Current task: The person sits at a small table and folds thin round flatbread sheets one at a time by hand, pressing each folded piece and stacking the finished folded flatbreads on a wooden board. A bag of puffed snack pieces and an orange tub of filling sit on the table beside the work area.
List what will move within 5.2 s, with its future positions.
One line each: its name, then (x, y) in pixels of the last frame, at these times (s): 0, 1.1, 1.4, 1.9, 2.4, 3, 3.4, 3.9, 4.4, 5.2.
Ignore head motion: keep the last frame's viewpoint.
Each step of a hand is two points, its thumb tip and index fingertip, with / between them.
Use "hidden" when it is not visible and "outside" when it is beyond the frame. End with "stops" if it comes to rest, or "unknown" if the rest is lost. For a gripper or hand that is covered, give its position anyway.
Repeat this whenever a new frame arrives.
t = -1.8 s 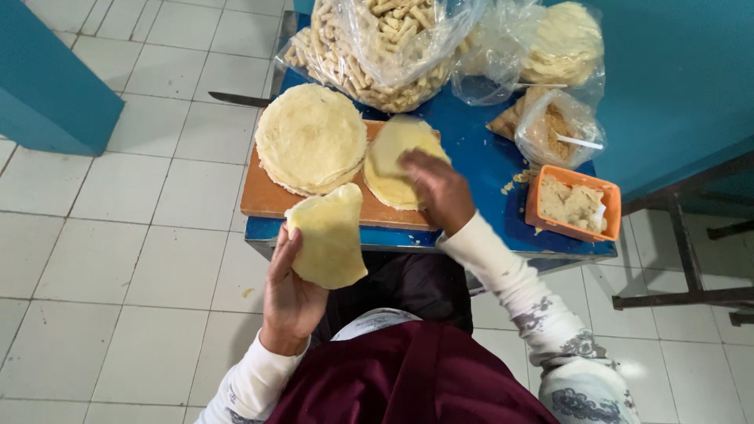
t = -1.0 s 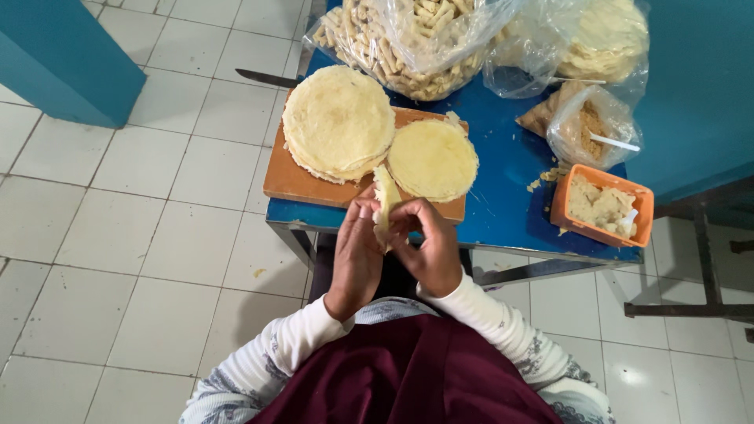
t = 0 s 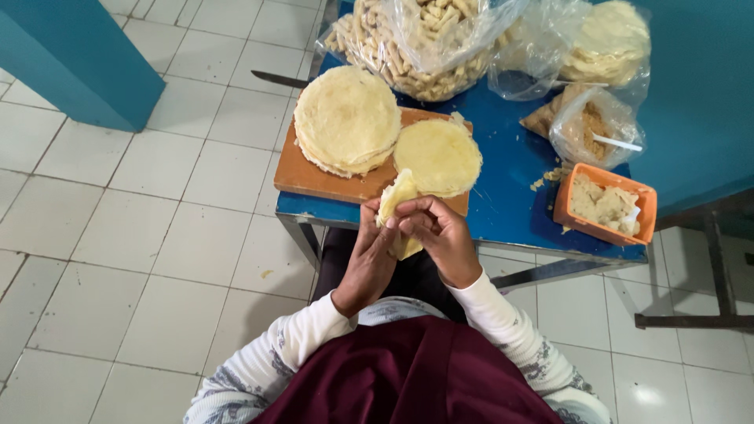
thin round flatbread sheet: (401, 210) (407, 217) (425, 225) (440, 245) (457, 129) (437, 156) stops
thin round flatbread sheet: hidden hidden hidden (354, 216) (331, 220) (352, 218) (386, 201) (403, 211) (412, 211) (424, 216)
left hand: (392, 219)/(393, 200) (381, 214)/(399, 200) (358, 199)/(383, 203) (299, 199)/(323, 180) (283, 214)/(302, 194) (316, 212)/(337, 193) (354, 201)/(387, 181) (407, 224)/(409, 187) (401, 228)/(401, 192) (370, 220)/(381, 185)
right hand: (406, 223)/(401, 214) (419, 222)/(417, 200) (445, 215)/(427, 205) (488, 238)/(464, 228) (462, 159)/(456, 140) (424, 201)/(426, 167) (389, 232)/(395, 219) (411, 229)/(403, 227) (428, 224)/(421, 222) (453, 215)/(431, 205)

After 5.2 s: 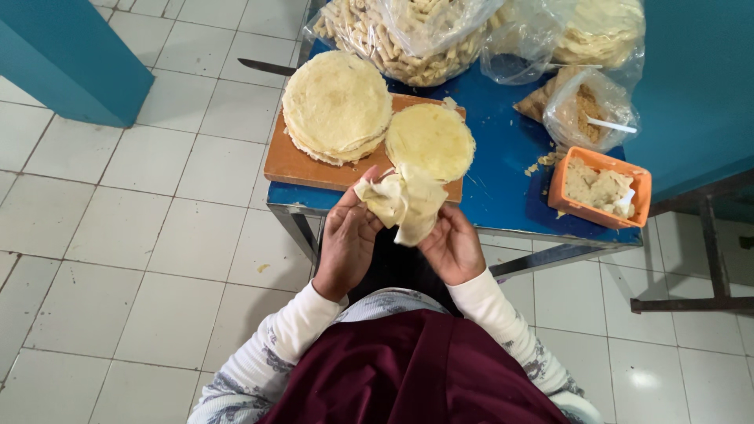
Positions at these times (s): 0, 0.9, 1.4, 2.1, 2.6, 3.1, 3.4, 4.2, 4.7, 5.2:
thin round flatbread sheet: (418, 204) (456, 226) (430, 140) (431, 133) hidden hidden hidden hidden hidden hidden
thin round flatbread sheet: (382, 198) (345, 186) (324, 205) (423, 173) (438, 140) (428, 132) (429, 134) (422, 128) (423, 135) (423, 135)
left hand: (364, 208)/(375, 173) (338, 176)/(331, 174) (298, 191)/(315, 188) (406, 160)/(423, 163) (418, 129)/(419, 112) (440, 193)/(441, 158) (445, 205)/(444, 162) (452, 211)/(452, 170) (422, 202)/(418, 200) (349, 178)/(353, 154)
right hand: (448, 202)/(426, 193) (489, 203)/(474, 197) (426, 166)/(414, 149) (446, 186)/(441, 181) (449, 129)/(454, 129) (451, 136)/(453, 123) (433, 123)/(441, 109) (421, 153)/(408, 119) (429, 103)/(424, 102) (363, 142)/(341, 115)

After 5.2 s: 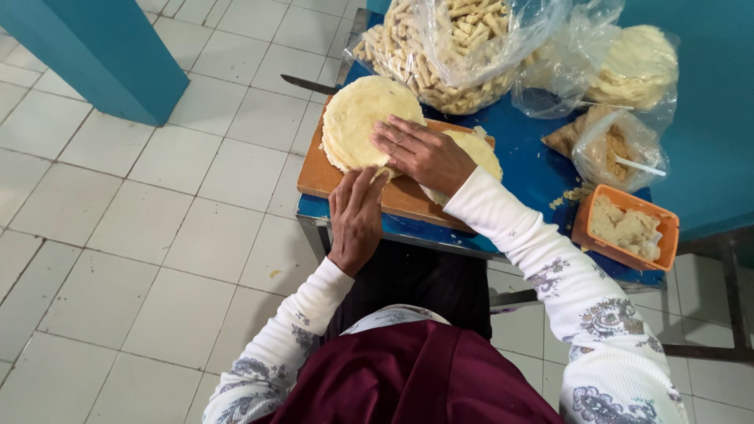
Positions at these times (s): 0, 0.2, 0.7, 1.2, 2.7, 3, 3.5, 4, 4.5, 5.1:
small stack of round flatbreads: (372, 124) (372, 123) (375, 104) (409, 61) (462, 211) (475, 225) (467, 196) (454, 189) (438, 186) (361, 224)
thin round flatbread sheet: hidden hidden hidden hidden hidden hidden (490, 195) (482, 193) (477, 191) (549, 162)
left hand: (375, 196)/(383, 173) (377, 192)/(387, 170) (386, 188)/(385, 161) (392, 171)/(379, 140) (434, 217)/(445, 196) (449, 215)/(457, 204) (449, 216)/(448, 186) (426, 218)/(427, 197) (410, 214)/(406, 184) (311, 235)/(315, 203)
right hand: (392, 162)/(375, 136) (399, 153)/(379, 133) (416, 106)/(405, 96) (454, 18)/(442, 18) (477, 199)/(485, 178) (476, 214)/(476, 208) (490, 218)/(495, 213) (501, 188)/(490, 189) (504, 203)/(492, 190) (566, 169)/(557, 157)

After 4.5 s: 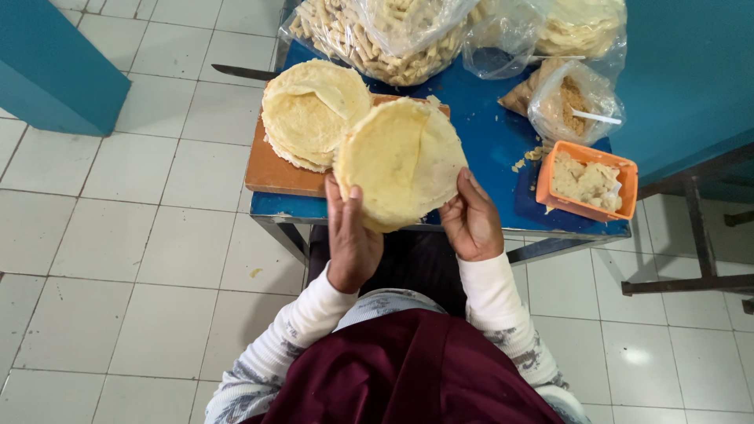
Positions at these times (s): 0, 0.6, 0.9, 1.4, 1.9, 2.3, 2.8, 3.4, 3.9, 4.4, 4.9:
small stack of round flatbreads: (389, 165) (319, 215) (330, 225) (343, 226) (362, 230) (367, 232) (375, 235) (370, 214) (379, 184) (376, 167) (312, 159)
thin round flatbread sheet: (437, 163) (507, 124) (416, 143) stops
thin round flatbread sheet: hidden (319, 213) (329, 223) (340, 223) (367, 230) (369, 235) (377, 235) (384, 216) (415, 166) (432, 154) (499, 142)
left hand: (367, 197)/(358, 167) (267, 233)/(269, 198) (280, 241)/(286, 212) (302, 245)/(302, 213) (367, 270)/(358, 219) (364, 249)/(348, 221) (369, 251)/(352, 222) (365, 234)/(350, 202) (360, 207)/(331, 175) (343, 184)/(325, 147) (267, 180)/(261, 150)
right hand: (467, 172)/(454, 159) (524, 128)/(514, 117) (417, 166)/(407, 153) (405, 194)/(399, 171) (364, 238)/(371, 231) (376, 240)/(365, 229) (381, 243)/(373, 222) (403, 217)/(389, 199) (432, 154)/(420, 149) (469, 164)/(442, 155) (532, 139)/(521, 124)

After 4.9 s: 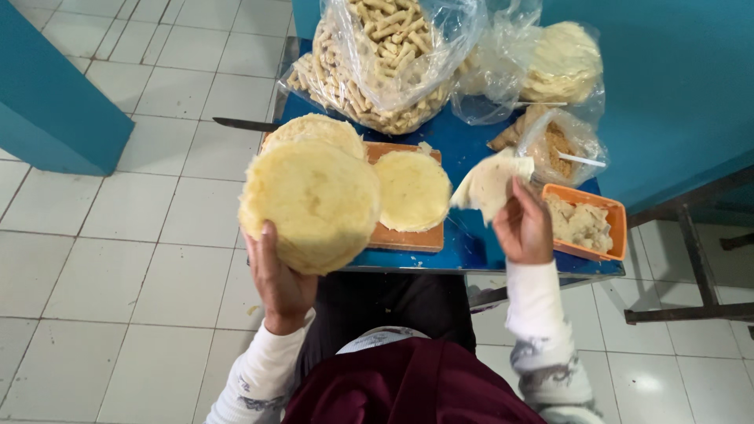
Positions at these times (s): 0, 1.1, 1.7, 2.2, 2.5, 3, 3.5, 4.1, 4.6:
small stack of round flatbreads: (310, 206) (351, 207) (387, 200) (384, 191) (391, 205) (362, 198) (306, 204) (275, 206) (350, 181)
thin round flatbread sheet: (490, 185) (417, 188) (417, 188) (417, 188) (417, 188) (417, 188) (417, 188) hidden hidden
thin round flatbread sheet: (312, 206) (353, 207) (401, 191) (401, 184) (414, 198) (421, 186) (479, 199) (411, 187) (411, 187)
thin round flatbread sheet: hidden hidden hidden hidden hidden hidden (308, 204) (278, 206) (353, 181)
left hand: (266, 229)/(260, 198) (321, 220)/(300, 190) (377, 210)/(358, 181) (393, 215)/(371, 184) (383, 212)/(365, 183) (335, 217)/(313, 186) (273, 230)/(267, 201) (237, 239)/(253, 205) (306, 200)/(343, 171)
right hand: (522, 179)/(511, 165) (382, 248)/(382, 210) (415, 200)/(416, 198) (390, 210)/(402, 186) (429, 186)/(419, 188) (464, 203)/(451, 192) (518, 191)/(504, 174) (418, 216)/(405, 200) (419, 208)/(414, 185)

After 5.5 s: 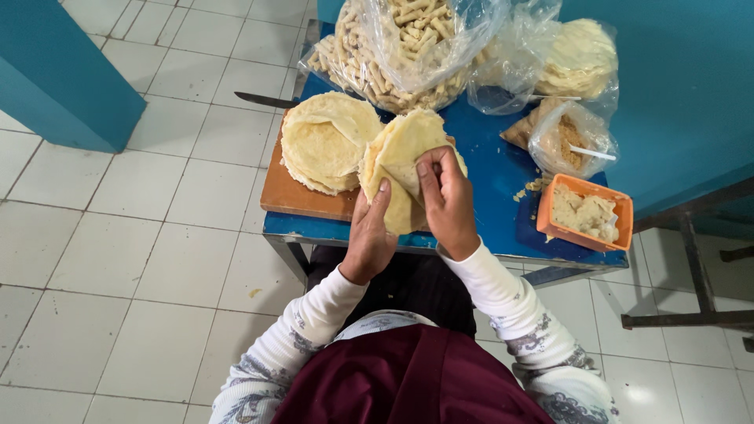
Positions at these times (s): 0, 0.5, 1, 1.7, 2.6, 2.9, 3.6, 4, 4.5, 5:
small stack of round flatbreads: (401, 171) (400, 184) (399, 193) (336, 204) (348, 176) (402, 161) (413, 173) stops
thin round flatbread sheet: (412, 160) (412, 175) (421, 185) (492, 174) (428, 173) hidden hidden hidden hidden hidden
left hand: (389, 208)/(394, 173) (372, 187)/(391, 172) (372, 187)/(393, 173) (279, 199)/(311, 178) (303, 201)/(330, 168) (380, 192)/(409, 182) (399, 190)/(390, 155) (393, 189)/(405, 164) (388, 190)/(391, 161) (392, 191)/(386, 162)
right hand: (420, 162)/(420, 164) (380, 193)/(407, 146) (411, 174)/(411, 155) (528, 157)/(515, 145) (435, 194)/(429, 161) (383, 193)/(409, 161) (414, 187)/(410, 185) (407, 184)/(409, 179) (402, 187)/(406, 184) (401, 191)/(398, 191)

